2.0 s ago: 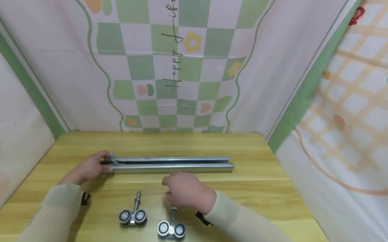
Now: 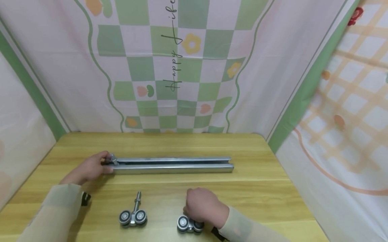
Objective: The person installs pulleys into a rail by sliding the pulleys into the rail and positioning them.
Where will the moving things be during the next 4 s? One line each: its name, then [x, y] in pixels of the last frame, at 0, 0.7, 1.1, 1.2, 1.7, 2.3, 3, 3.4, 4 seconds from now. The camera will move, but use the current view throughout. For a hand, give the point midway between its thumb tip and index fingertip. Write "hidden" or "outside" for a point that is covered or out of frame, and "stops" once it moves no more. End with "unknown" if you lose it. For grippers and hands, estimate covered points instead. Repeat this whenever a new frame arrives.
metal four-wheel pulley with bolt: [190, 222] [205, 211] [206, 209] [206, 209] [206, 209] [211, 204] [221, 197] [231, 189] [244, 179]
right hand: [196, 206] [207, 198] [208, 197] [208, 197] [209, 197] [217, 188] [229, 181] [240, 174] [255, 166]

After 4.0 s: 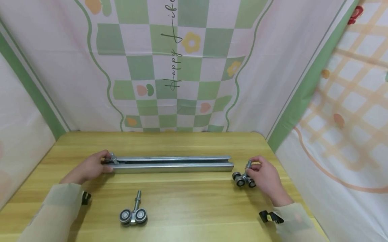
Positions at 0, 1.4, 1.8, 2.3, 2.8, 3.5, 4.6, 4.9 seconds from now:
metal four-wheel pulley with bolt: [244, 177] [240, 163] [238, 163] [232, 161] [227, 161] [208, 160] [184, 160] [178, 160]
right hand: [255, 165] [252, 156] [249, 156] [244, 152] [239, 151] [218, 152] [191, 154] [185, 154]

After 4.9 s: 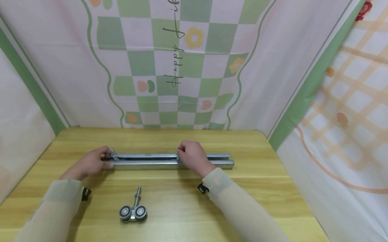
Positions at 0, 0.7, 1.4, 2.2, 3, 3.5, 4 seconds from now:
metal four-wheel pulley with bolt: [179, 158] [171, 158] stops
right hand: [186, 152] [178, 152] [178, 165] [151, 198] [148, 201] [146, 202] [153, 201]

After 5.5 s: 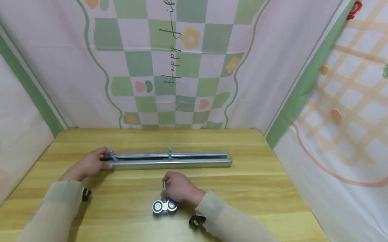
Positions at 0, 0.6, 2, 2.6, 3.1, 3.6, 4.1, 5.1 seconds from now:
metal four-wheel pulley with bolt: [164, 204] [168, 201] [172, 208] [181, 205] [204, 195] [224, 183] [240, 175] [246, 162]
right hand: [170, 189] [172, 185] [178, 204] [188, 195] [214, 183] [237, 172] [253, 163] [258, 152]

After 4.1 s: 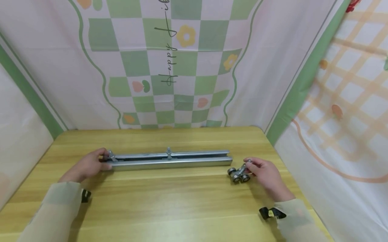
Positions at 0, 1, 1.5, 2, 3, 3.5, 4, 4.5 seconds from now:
metal four-wheel pulley with bolt: [239, 173] [246, 160] [237, 157] [230, 156] [220, 155] stops
right hand: [253, 162] [258, 150] [248, 148] [239, 148] [229, 148] [229, 150] [228, 149] [231, 150]

